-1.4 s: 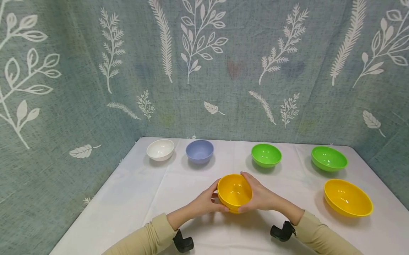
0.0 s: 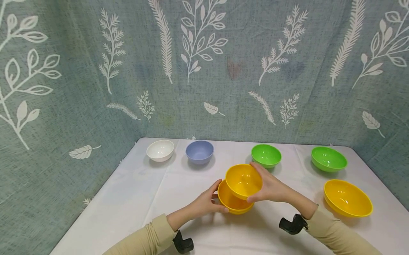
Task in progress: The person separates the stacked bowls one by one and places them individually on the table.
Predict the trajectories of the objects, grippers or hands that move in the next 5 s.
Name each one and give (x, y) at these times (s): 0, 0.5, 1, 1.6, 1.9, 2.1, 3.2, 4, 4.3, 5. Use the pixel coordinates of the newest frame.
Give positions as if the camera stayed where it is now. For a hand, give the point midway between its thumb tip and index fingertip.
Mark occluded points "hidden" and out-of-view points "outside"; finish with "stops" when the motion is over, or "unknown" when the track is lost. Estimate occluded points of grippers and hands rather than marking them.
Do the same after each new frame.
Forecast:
small yellow bowl: (244, 182) (254, 178) (261, 178) (267, 179) (268, 179) (269, 179) (274, 187) (274, 191) stops
right hand: (241, 179) (251, 177) (258, 176) (263, 177) (264, 177) (265, 177) (269, 183) (269, 188) (269, 191) (266, 190)

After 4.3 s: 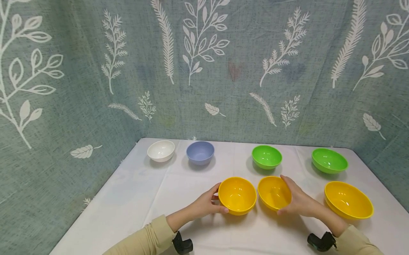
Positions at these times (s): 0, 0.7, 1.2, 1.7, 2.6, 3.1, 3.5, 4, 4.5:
right hand: (270, 192) (267, 191) (257, 189) (249, 189) (240, 192) (239, 193) unknown

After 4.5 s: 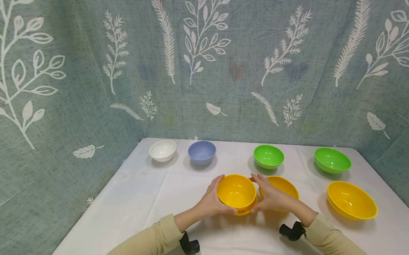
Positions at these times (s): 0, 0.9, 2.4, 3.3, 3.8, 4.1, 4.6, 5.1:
small yellow bowl: (236, 192) (227, 185) (202, 181) (198, 184) stops
left hand: (223, 190) (214, 184) (190, 179) unknown

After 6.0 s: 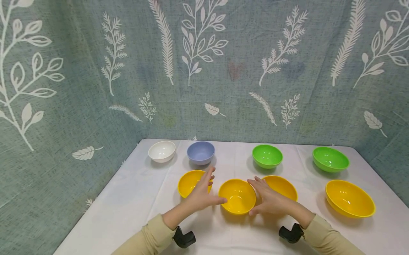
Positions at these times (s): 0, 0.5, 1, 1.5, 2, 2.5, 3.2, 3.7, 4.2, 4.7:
small yellow bowl: (238, 197) (238, 197) (237, 197) (238, 196) (237, 196) (233, 190) (212, 175) (196, 173) (183, 174) (167, 177)
left hand: (213, 181) (222, 191) (225, 195) (226, 195) (225, 194) (221, 189) (199, 175) (184, 171) (170, 172) (154, 177)

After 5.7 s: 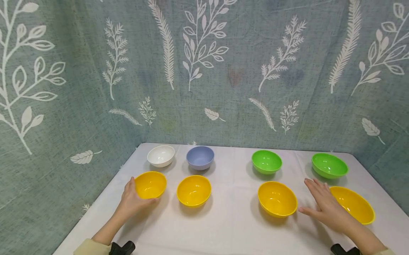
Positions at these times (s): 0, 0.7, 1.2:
right hand: (293, 192) (298, 199) (299, 200)

